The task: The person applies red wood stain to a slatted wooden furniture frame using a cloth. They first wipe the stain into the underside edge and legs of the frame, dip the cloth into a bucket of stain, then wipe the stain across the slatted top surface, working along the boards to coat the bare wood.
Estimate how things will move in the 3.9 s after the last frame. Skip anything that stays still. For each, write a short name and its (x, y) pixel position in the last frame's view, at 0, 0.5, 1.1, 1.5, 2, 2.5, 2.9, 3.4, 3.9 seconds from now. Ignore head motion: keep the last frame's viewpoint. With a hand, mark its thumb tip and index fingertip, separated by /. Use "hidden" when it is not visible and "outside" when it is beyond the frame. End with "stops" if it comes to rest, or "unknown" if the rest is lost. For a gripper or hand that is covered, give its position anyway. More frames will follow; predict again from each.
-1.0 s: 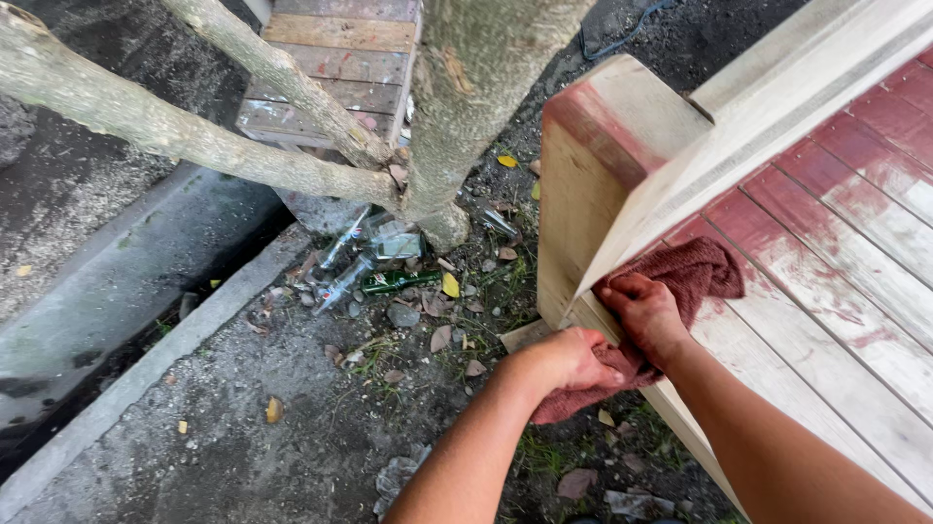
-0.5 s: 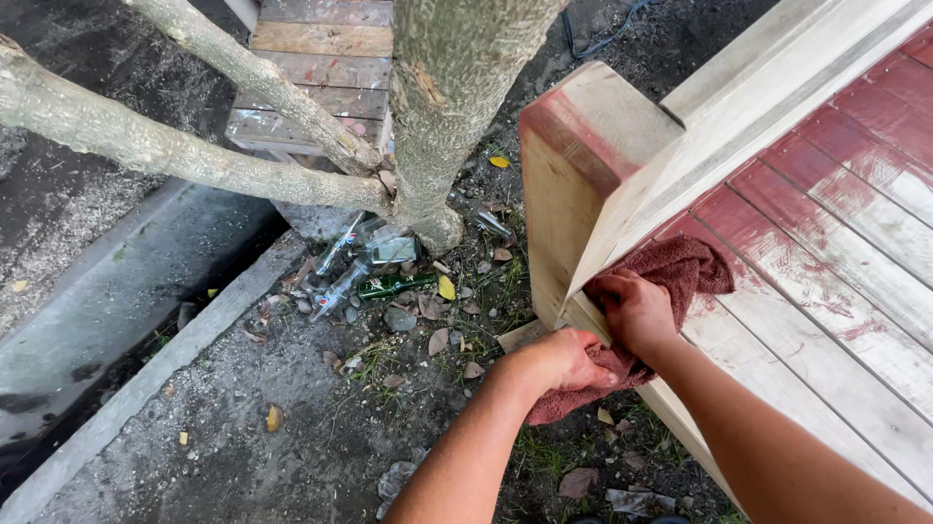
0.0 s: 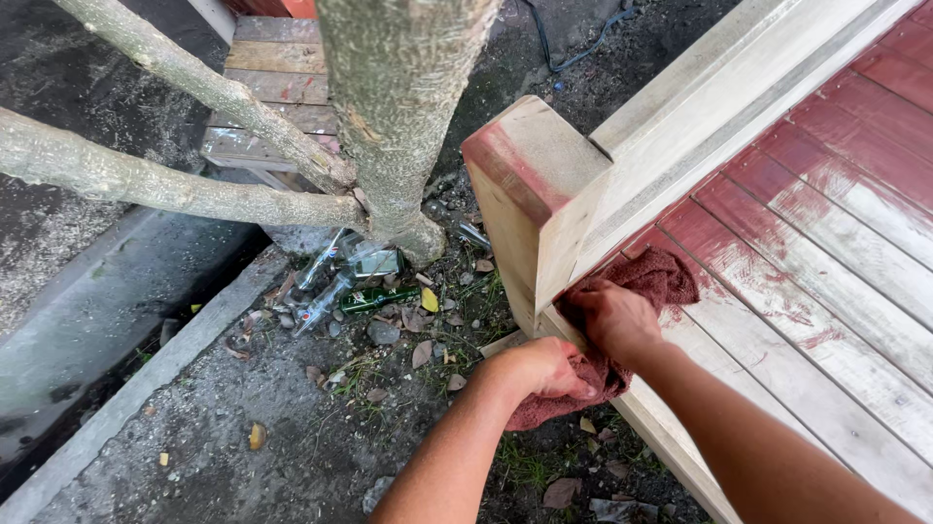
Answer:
red-stained cloth: (609, 335) (634, 311) (598, 338) (657, 295) (605, 350) (742, 309) (853, 274) outside (884, 187)
left hand: (593, 401)/(579, 355) (619, 367)/(597, 322) (609, 390)/(596, 353) (639, 337)/(611, 298) (622, 377)/(614, 365) (818, 256)/(826, 253) (846, 292)/(818, 230) outside (858, 215)/(891, 160)
right hand: (594, 314)/(573, 300) (642, 259)/(654, 238) (597, 310)/(589, 290) (687, 225)/(696, 206) (602, 310)/(587, 300) (737, 323)/(744, 287) outside/(851, 239) outside outside

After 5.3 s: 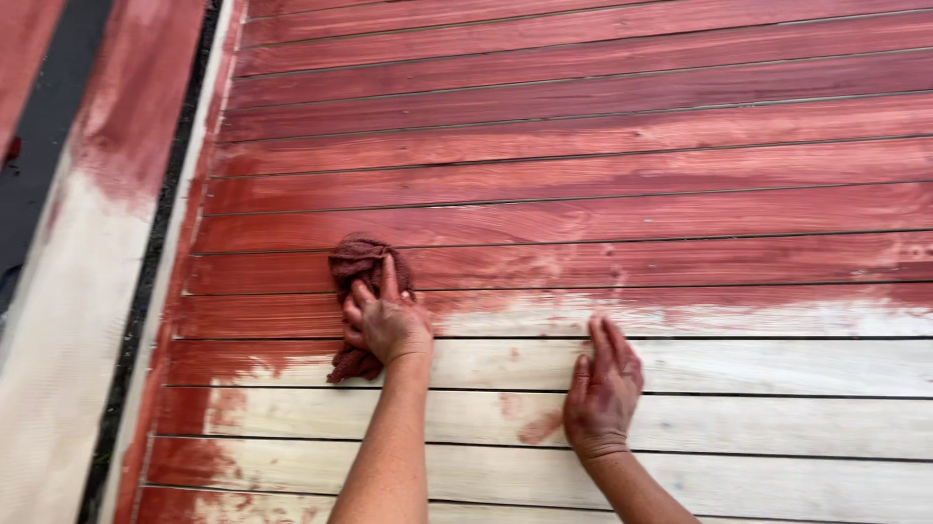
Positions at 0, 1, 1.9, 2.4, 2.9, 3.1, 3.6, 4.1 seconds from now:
red-stained cloth: (364, 291) (495, 281) (637, 309) (392, 286) (630, 259) (544, 254) (224, 243) (528, 232)
left hand: (409, 292)/(389, 258) (492, 317)/(517, 269) (618, 346)/(660, 312) (417, 315)/(393, 271) (629, 308)/(652, 268) (537, 295)/(566, 263) (238, 251)/(223, 247) (537, 243)/(551, 227)
right hand: (587, 358)/(599, 325) (703, 329)/(725, 302) (704, 328)/(728, 304) (694, 328)/(727, 303) (695, 338)/(731, 310) (701, 339)/(736, 310) (713, 341)/(747, 323) (702, 340)/(739, 312)

